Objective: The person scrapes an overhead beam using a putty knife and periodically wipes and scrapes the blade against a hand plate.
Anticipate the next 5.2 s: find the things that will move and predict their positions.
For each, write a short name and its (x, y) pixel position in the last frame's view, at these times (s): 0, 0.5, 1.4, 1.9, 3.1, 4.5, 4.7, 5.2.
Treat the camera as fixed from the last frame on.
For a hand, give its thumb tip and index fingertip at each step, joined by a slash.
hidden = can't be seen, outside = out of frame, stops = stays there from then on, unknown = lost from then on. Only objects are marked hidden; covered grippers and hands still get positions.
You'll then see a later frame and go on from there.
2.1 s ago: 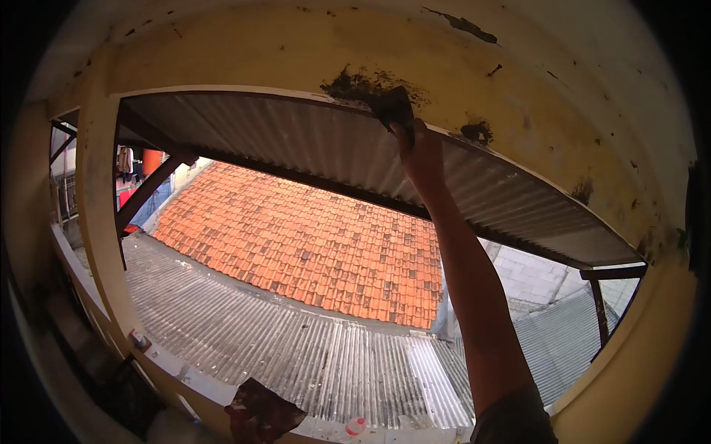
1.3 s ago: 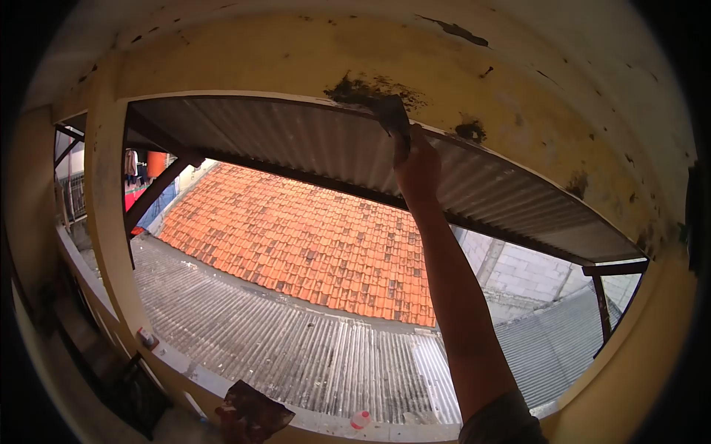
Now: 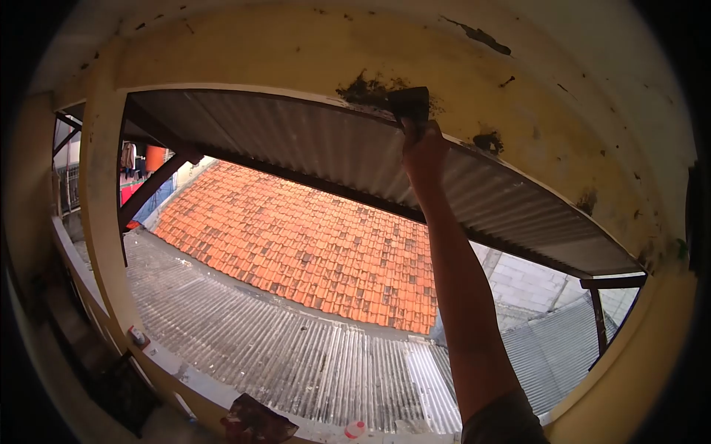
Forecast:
putty knife: (412, 113) (400, 115) (398, 340) (390, 401) (368, 400) (395, 394) (404, 389) (376, 262)
stained reddish-brown hand plate: (260, 421) (265, 417) (293, 404) (375, 399) (294, 417) (343, 411) (330, 406) (289, 403)
left hand: (249, 430)/(237, 416) (252, 426)/(242, 413) (271, 406)/(272, 395) (363, 418)/(351, 399) (256, 415)/(277, 404) (326, 418)/(325, 408) (300, 412)/(298, 402) (281, 405)/(278, 397)
right hand: (405, 119)/(421, 127) (398, 123)/(415, 132) (405, 330)/(386, 342) (374, 403)/(385, 387) (372, 396)/(364, 408) (391, 399)/(394, 389) (402, 390)/(409, 382) (370, 264)/(381, 263)

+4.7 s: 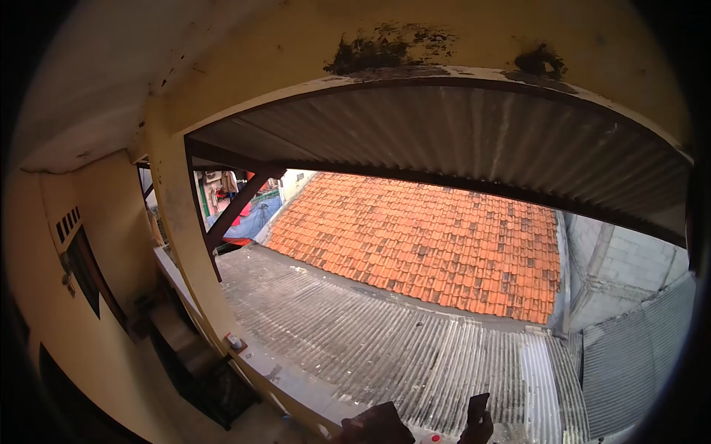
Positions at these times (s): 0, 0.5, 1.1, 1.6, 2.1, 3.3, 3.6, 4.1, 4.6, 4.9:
putty knife: (477, 413) (430, 266) (377, 84) (389, 108) (406, 87) (420, 407) (423, 431) (378, 431) (410, 420) (415, 414)
stained reddish-brown hand plate: (378, 426) (336, 417) hidden hidden (302, 411) (376, 420) (381, 430) (312, 399) (319, 424) (312, 415)
left hand: (341, 428)/(344, 418) (326, 418)/(328, 409) (319, 416)/(318, 406) (316, 416)/(315, 406) (318, 417)/(316, 406) (353, 426)/(358, 408) (348, 433)/(363, 421) (270, 402)/(284, 386) (293, 430)/(299, 421) (274, 412)/(296, 397)
right hand: (473, 415)/(485, 404) (422, 269)/(438, 266) (374, 97)/(393, 85) (387, 112)/(407, 107) (406, 94)/(418, 81) (416, 408)/(405, 409) (408, 429)/(411, 411) (377, 427)/(374, 433) (395, 420)/(405, 415) (404, 419)/(427, 397)

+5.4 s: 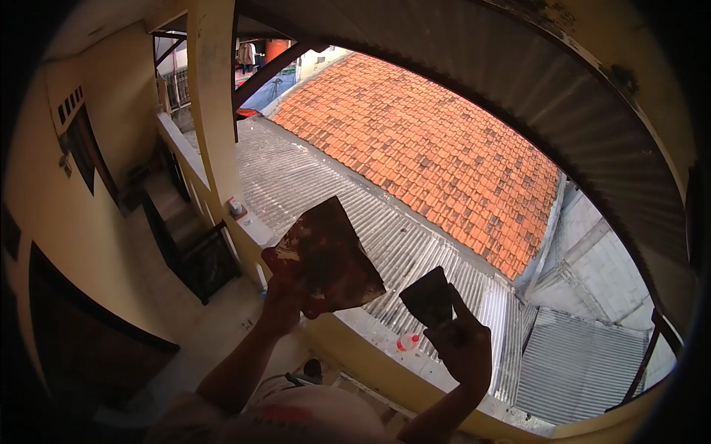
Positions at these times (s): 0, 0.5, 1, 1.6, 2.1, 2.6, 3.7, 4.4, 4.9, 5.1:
putty knife: (434, 310) (404, 311) (402, 284) (556, 130) outside outside outside outside outside outside
stained reddish-brown hand plate: (327, 261) (339, 289) (338, 254) (356, 295) (370, 292) (356, 295) (366, 307) stops
left hand: (306, 276)/(312, 262) (327, 309)/(335, 291) (308, 279)/(324, 260) (340, 297)/(344, 288) (355, 295)/(359, 288) (343, 298)/(348, 291) (353, 310)/(358, 300) (357, 308)/(363, 300) (355, 311)/(357, 306) (360, 311)/(362, 309)
right hand: (427, 336)/(448, 290) (400, 333)/(423, 289) (396, 311)/(421, 268) (563, 139)/(573, 114) (554, 23)/outside (524, 6)/outside (560, 25)/outside (565, 14)/outside (550, 21)/outside (547, 20)/outside

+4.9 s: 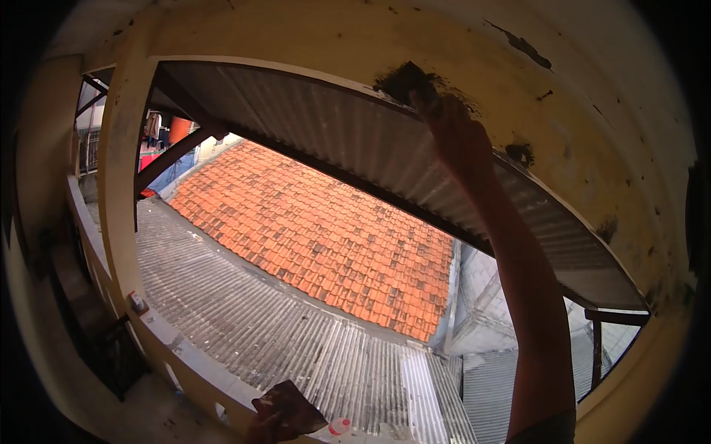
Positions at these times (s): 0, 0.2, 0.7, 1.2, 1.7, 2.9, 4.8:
putty knife: (418, 91) (416, 89) (461, 83) (403, 89) (463, 97) (492, 111) hidden
right hand: (447, 122)/(420, 93) (444, 121)/(416, 93) (473, 108)/(459, 80) (422, 113)/(405, 88) (491, 118)/(467, 97) (505, 135)/(488, 109) unknown

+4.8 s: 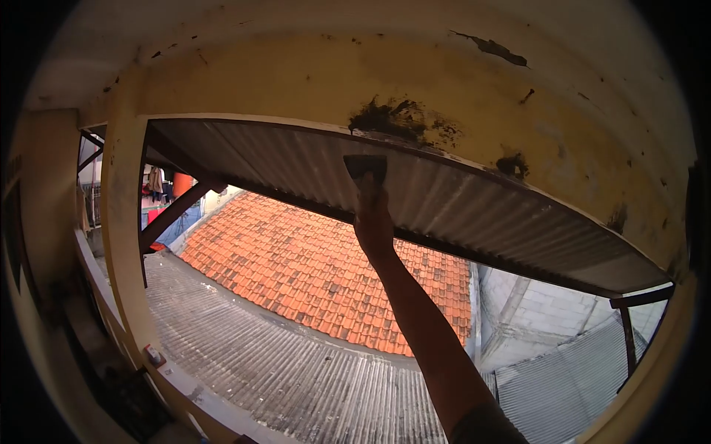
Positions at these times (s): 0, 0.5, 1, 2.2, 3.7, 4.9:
putty knife: hidden hidden (344, 228) (435, 392) (419, 437) (371, 443)
stained reddish-brown hand plate: hidden hidden (276, 443) outside (294, 413) (323, 443)

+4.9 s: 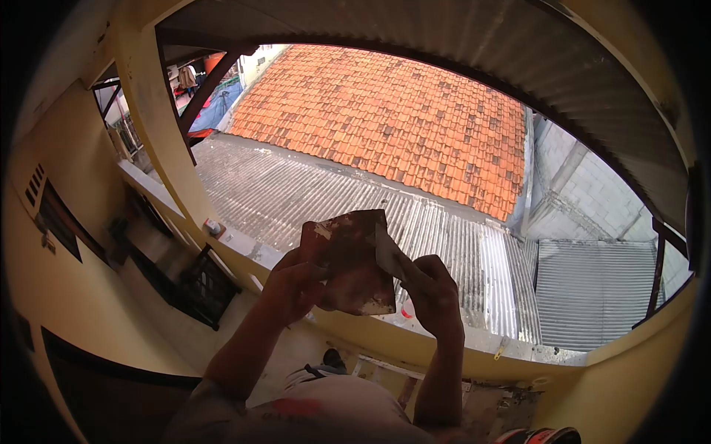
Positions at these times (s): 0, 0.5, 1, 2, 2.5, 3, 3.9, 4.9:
putty knife: (398, 264) (415, 268) (394, 281) (397, 268) (401, 275) (415, 230) (423, 276) (408, 265)
stained reddish-brown hand plate: (350, 263) (307, 218) (343, 270) (346, 252) (330, 227) (361, 287) (337, 246) (358, 269)
left hand: (321, 275)/(325, 248) (296, 247)/(293, 220) (322, 294)/(343, 271) (322, 267)/(326, 240) (314, 253)/(313, 225) (341, 308)/(347, 278) (318, 271)/(319, 246) (333, 290)/(339, 275)
right hand: (407, 282)/(401, 255) (423, 286)/(416, 290) (413, 291)/(410, 308) (411, 282)/(404, 260) (397, 292)/(391, 294) (424, 243)/(414, 248) (437, 281)/(435, 302) (421, 280)/(416, 258)

